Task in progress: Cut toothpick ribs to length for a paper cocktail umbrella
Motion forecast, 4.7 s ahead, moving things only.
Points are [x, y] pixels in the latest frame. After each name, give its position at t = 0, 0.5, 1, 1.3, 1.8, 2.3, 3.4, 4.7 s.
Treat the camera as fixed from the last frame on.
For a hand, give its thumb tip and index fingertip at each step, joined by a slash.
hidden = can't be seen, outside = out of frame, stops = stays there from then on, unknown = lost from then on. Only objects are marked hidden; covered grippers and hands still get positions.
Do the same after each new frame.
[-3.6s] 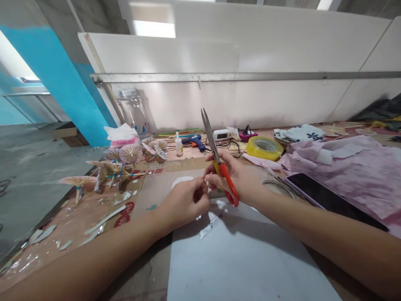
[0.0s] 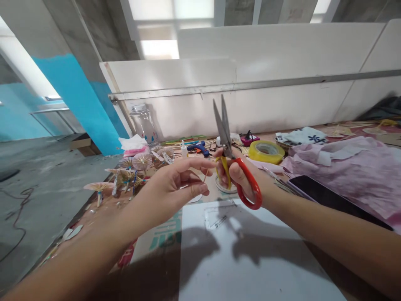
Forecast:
red and yellow handled scissors: [230, 156] [222, 178] [219, 192] [217, 195] stops
wooden toothpick: [206, 176] [174, 150] [182, 166] [187, 178] [188, 179] stops
left hand: [210, 185]/[215, 168] [181, 157]/[183, 140] [184, 176]/[194, 154] [191, 189]/[202, 166] [192, 189]/[205, 168] [193, 191]/[206, 172] [193, 191]/[206, 173] [194, 187]/[204, 174]
right hand: [229, 165]/[215, 159] [210, 190]/[212, 186] [217, 210]/[207, 197] [217, 214]/[208, 202] [217, 216]/[209, 204] [217, 216]/[207, 205] [217, 216]/[207, 207] [207, 216]/[208, 205]

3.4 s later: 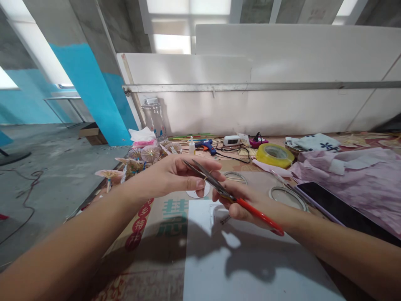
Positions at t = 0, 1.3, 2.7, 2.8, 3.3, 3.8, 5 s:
red and yellow handled scissors: [227, 194] [227, 193] [227, 197] [229, 198] [226, 196] [262, 149] [247, 157]
wooden toothpick: [205, 175] [204, 174] [210, 185] [212, 186] [214, 188] hidden hidden
left hand: [208, 185]/[222, 169] [207, 182]/[217, 170] [213, 191]/[223, 179] [215, 193]/[225, 180] [218, 199]/[229, 185] [214, 180]/[218, 179] [232, 181]/[245, 184]
right hand: [230, 211]/[216, 203] [216, 211]/[216, 201] [216, 219]/[210, 201] [216, 220]/[208, 203] [213, 220]/[210, 208] [253, 140]/[251, 148] [239, 155]/[238, 156]

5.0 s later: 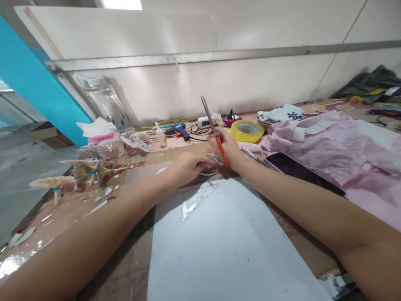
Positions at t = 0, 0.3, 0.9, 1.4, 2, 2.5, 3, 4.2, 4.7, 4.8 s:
red and yellow handled scissors: [216, 137] [216, 135] [215, 137] [216, 134] [216, 135] [216, 136] [213, 117] [214, 118] [220, 140] [216, 148]
wooden toothpick: hidden hidden hidden hidden hidden hidden [187, 164] [179, 157] [134, 117] [140, 122]
left hand: [203, 165]/[217, 165] [201, 155]/[206, 150] [203, 162]/[203, 166] [204, 161]/[207, 162] [203, 160]/[205, 165] [191, 161]/[193, 163] [185, 170]/[186, 173] [184, 163]/[190, 152] [141, 134]/[147, 111] [144, 135]/[152, 114]
right hand: [207, 136]/[208, 137] [206, 138]/[207, 136] [206, 138]/[205, 136] [206, 137]/[206, 135] [207, 137]/[207, 135] [206, 137]/[208, 136] [195, 129]/[198, 120] [191, 137]/[196, 126] [212, 162]/[209, 152] [209, 169]/[205, 157]

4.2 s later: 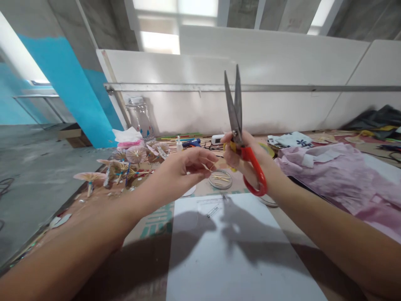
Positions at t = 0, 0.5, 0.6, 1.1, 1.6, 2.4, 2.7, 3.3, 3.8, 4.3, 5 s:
red and yellow handled scissors: [239, 141] [240, 159] [236, 164] [227, 173] [224, 177] [223, 176] [224, 176] [223, 178] [224, 179] [223, 177] [222, 181]
wooden toothpick: [207, 168] [184, 136] [186, 139] [192, 151] [196, 159] [196, 158] [196, 158] [198, 161] [198, 162] [198, 161] [202, 169]
left hand: [212, 173]/[217, 165] [187, 147]/[192, 132] [189, 149]/[194, 134] [195, 161]/[201, 145] [198, 166]/[204, 152] [198, 166]/[206, 150] [198, 166]/[208, 150] [198, 169]/[209, 153] [198, 169]/[210, 153] [198, 168]/[208, 153] [203, 178]/[215, 163]
right hand: [220, 154]/[223, 145] [235, 175]/[228, 167] [231, 181]/[224, 170] [219, 188]/[212, 178] [215, 192]/[209, 183] [214, 192]/[210, 183] [217, 194]/[210, 186] [223, 197]/[211, 188] [220, 199]/[211, 189] [212, 195]/[208, 183] [212, 206]/[203, 180]

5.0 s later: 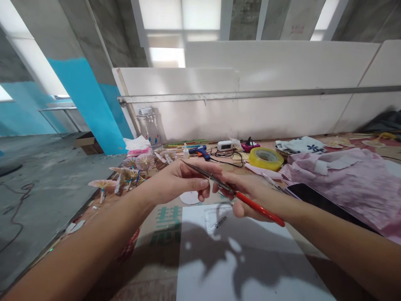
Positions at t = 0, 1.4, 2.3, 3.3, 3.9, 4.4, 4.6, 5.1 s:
red and yellow handled scissors: [229, 190] [251, 156] [249, 158] [246, 158] [245, 158] [237, 165] [234, 176] [231, 185]
wooden toothpick: hidden hidden hidden hidden [208, 168] [192, 153] [190, 151] [199, 162]
left hand: [211, 187]/[222, 172] [207, 188]/[217, 189] [227, 189]/[231, 197] [227, 178]/[228, 182] [207, 177]/[214, 157] [192, 160]/[201, 146] [189, 157]/[198, 143] [201, 170]/[209, 157]
right hand: [220, 217]/[210, 188] [242, 147]/[244, 157] [241, 151]/[240, 157] [237, 154]/[238, 158] [233, 156]/[236, 156] [228, 180]/[227, 170] [224, 189]/[220, 180] [223, 201]/[217, 191]

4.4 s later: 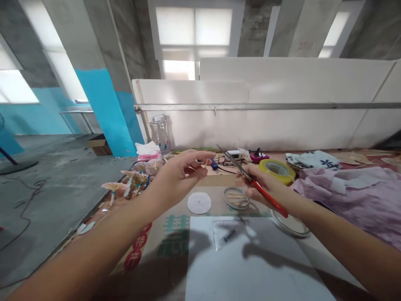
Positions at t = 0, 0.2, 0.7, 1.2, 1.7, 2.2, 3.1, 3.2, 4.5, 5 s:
red and yellow handled scissors: [248, 177] [245, 188] [242, 198] [244, 201] [243, 201] [241, 201] [243, 205] [243, 205] [240, 204] [241, 209]
wooden toothpick: [206, 163] [203, 161] [212, 172] [216, 180] [218, 183] [218, 183] [219, 189] [220, 188] [218, 187] [222, 197]
left hand: [205, 170]/[214, 156] [203, 167]/[211, 154] [215, 181]/[222, 168] [219, 189]/[227, 177] [220, 193]/[226, 183] [220, 191]/[229, 181] [222, 194]/[234, 184] [222, 195]/[234, 184] [222, 194]/[230, 186] [225, 206]/[237, 192]
right hand: [238, 192]/[237, 181] [235, 201]/[231, 192] [236, 214]/[228, 203] [247, 221]/[227, 209] [243, 219]/[226, 207] [238, 220]/[228, 206] [258, 235]/[222, 210] [261, 233]/[224, 211] [242, 223]/[223, 207] [237, 240]/[222, 214]

